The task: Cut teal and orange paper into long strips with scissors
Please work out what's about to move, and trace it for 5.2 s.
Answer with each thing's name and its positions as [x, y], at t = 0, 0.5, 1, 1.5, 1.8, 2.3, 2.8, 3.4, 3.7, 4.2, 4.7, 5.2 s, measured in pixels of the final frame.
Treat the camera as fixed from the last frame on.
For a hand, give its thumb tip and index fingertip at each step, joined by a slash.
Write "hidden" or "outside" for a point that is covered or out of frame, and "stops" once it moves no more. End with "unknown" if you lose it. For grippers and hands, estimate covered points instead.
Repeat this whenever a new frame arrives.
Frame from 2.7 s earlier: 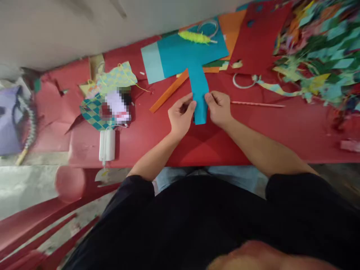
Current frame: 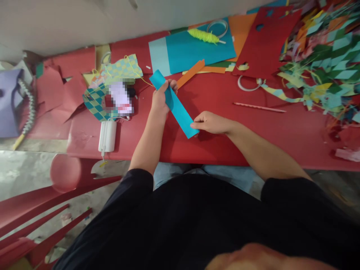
folded teal paper: [175, 105] [191, 117] [178, 108] [200, 130] [204, 131] [204, 131] [202, 131] [192, 118] [180, 113] [188, 109] [182, 95] [170, 96]
left hand: [168, 78]/[171, 83] [174, 79]/[180, 85] [155, 77]/[169, 86] [178, 80]/[185, 100] [197, 91]/[201, 102] [197, 95]/[200, 102] [198, 93]/[201, 104] [174, 81]/[184, 92] [152, 78]/[165, 85] [182, 86]/[187, 92] [181, 85]/[189, 98] [155, 74]/[169, 86]
right hand: [188, 127]/[201, 132] [189, 120]/[187, 116] [191, 127]/[182, 108] [191, 103]/[189, 113] unknown

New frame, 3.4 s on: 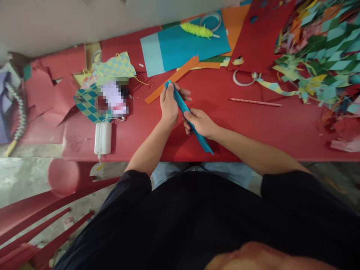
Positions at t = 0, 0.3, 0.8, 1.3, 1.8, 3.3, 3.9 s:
folded teal paper: [188, 116] [176, 111] [184, 107] [177, 93] [165, 94] [173, 61] [185, 50]
left hand: [167, 78]/[179, 89] [145, 76]/[159, 83] [176, 83]/[182, 89] [175, 82]/[185, 95] [148, 72]/[163, 84] [197, 86]/[194, 98] [197, 92]/[193, 101]
right hand: [182, 109]/[186, 119] [178, 116]/[182, 125] [182, 105]/[186, 118] [181, 106]/[187, 117] [182, 112]/[185, 121] [197, 95]/[197, 105] [194, 94]/[200, 99]

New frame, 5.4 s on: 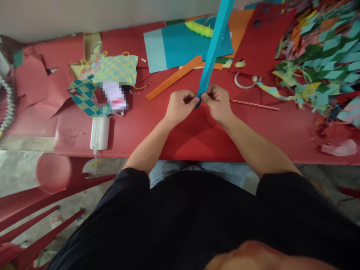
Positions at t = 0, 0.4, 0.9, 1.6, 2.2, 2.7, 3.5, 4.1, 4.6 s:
folded teal paper: [214, 49] [218, 50] [213, 52] [216, 52] [228, 47] [224, 82] [210, 115] [207, 119] [202, 115]
left hand: [198, 98]/[196, 103] [199, 97]/[197, 100] [198, 96]/[195, 100] [199, 97]/[196, 100] [201, 98]/[198, 99] [200, 101]/[200, 102] [201, 104]/[201, 104] [203, 108]/[199, 108] [201, 113]/[200, 111]
right hand: [200, 92]/[207, 98] [201, 92]/[208, 99] [201, 95]/[204, 98] [203, 93]/[205, 97] [206, 93]/[207, 97] [204, 103]/[205, 100] [208, 104]/[202, 102] [208, 111]/[203, 107] [206, 115]/[202, 110]

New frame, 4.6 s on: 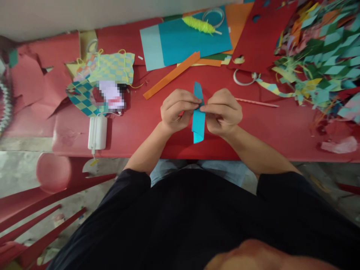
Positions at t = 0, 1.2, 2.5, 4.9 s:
folded teal paper: [199, 114] [202, 108] [214, 105] [206, 101]
left hand: [197, 111]/[196, 109] [198, 111]/[190, 109] [190, 130]/[188, 118] unknown
right hand: [203, 113]/[199, 109] [205, 119]/[203, 113] [209, 94]/[204, 86] [202, 97]/[200, 92]

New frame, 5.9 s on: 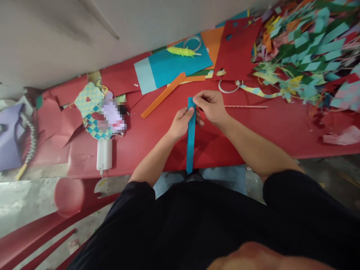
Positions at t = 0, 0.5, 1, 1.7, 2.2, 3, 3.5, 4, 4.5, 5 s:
folded teal paper: [191, 133] [192, 126] [197, 111] [225, 75] [214, 58] [199, 83] [220, 52] [214, 58] [211, 62] [209, 59]
left hand: [195, 106]/[198, 115] [198, 113]/[201, 116] [198, 115]/[201, 118] [197, 114]/[198, 120] [190, 107]/[191, 115] [175, 113]/[174, 119] [185, 101]/[188, 111] [191, 106]/[189, 115] [184, 100]/[185, 111] [192, 108]/[187, 105]
right hand: [193, 96]/[196, 107] [199, 84]/[203, 97] [205, 78]/[204, 89] [231, 65]/[229, 81] [185, 104]/[192, 111] unknown

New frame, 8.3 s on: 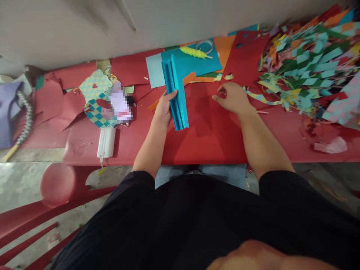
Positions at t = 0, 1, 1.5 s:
folded teal paper: [175, 94] [182, 100] [183, 101]
white tape roll: hidden [253, 68] [238, 86]
left hand: [179, 89]/[178, 90] [183, 99]/[181, 97] [186, 96]/[183, 95]
right hand: [213, 98]/[217, 94] [250, 78]/[250, 75] [238, 75]/[249, 61]

